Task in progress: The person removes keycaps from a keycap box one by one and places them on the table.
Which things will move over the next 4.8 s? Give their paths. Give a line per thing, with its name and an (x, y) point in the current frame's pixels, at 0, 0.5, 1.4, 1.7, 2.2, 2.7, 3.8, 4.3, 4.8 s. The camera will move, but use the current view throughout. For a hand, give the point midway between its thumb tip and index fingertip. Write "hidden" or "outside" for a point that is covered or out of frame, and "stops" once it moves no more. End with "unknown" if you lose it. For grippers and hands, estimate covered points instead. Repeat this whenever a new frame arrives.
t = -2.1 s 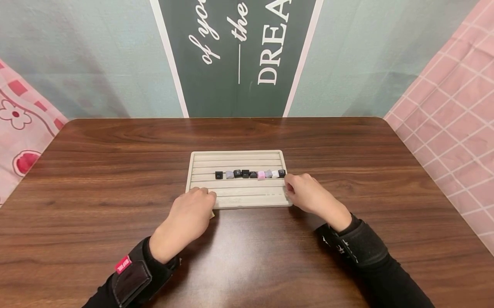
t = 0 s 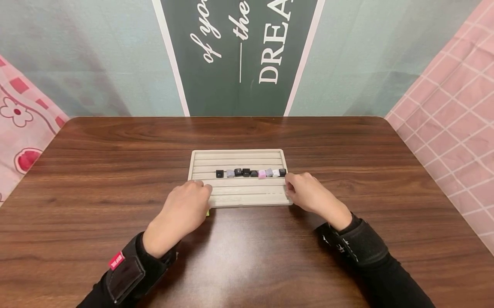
left hand: (209, 204) (210, 191) (220, 176) (221, 176) (222, 174) (222, 171) (222, 171) (222, 172) (220, 180)

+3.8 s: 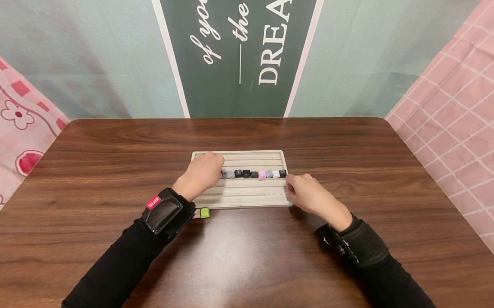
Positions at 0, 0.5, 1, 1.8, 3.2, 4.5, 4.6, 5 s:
black keycap: (222, 175) (221, 173) (218, 178) (215, 187) (217, 205) hidden hidden hidden
left hand: (222, 172) (222, 173) (220, 181) (217, 192) (216, 208) (220, 213) stops

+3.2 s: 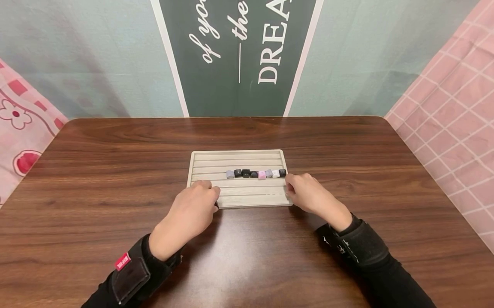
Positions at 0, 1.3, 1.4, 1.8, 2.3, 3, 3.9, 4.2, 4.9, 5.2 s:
left hand: (216, 208) (220, 213) (220, 213) (222, 214) (221, 213) (212, 211) (206, 203) (205, 201) (210, 195) (212, 188)

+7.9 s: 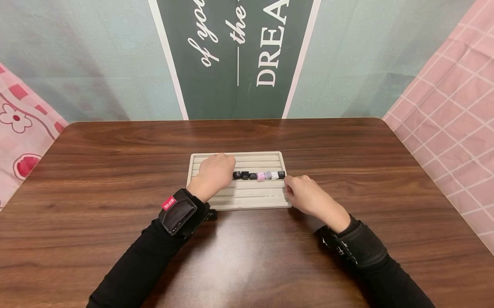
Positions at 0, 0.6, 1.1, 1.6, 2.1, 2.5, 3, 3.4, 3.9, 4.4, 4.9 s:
left hand: (230, 173) (230, 173) (228, 173) (223, 181) (218, 187) (218, 195) (218, 201) (218, 206) (224, 213) (225, 215) (227, 216)

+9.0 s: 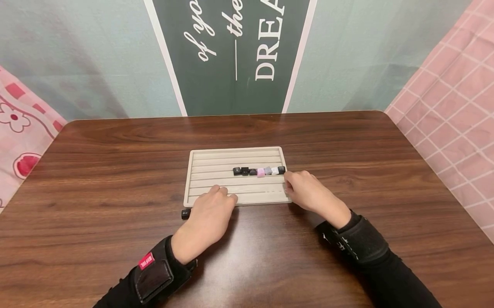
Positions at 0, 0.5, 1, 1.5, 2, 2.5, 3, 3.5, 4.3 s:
left hand: (230, 210) (227, 212) (222, 208) (227, 213) (228, 213) (226, 213) (217, 207) (209, 197) (216, 184)

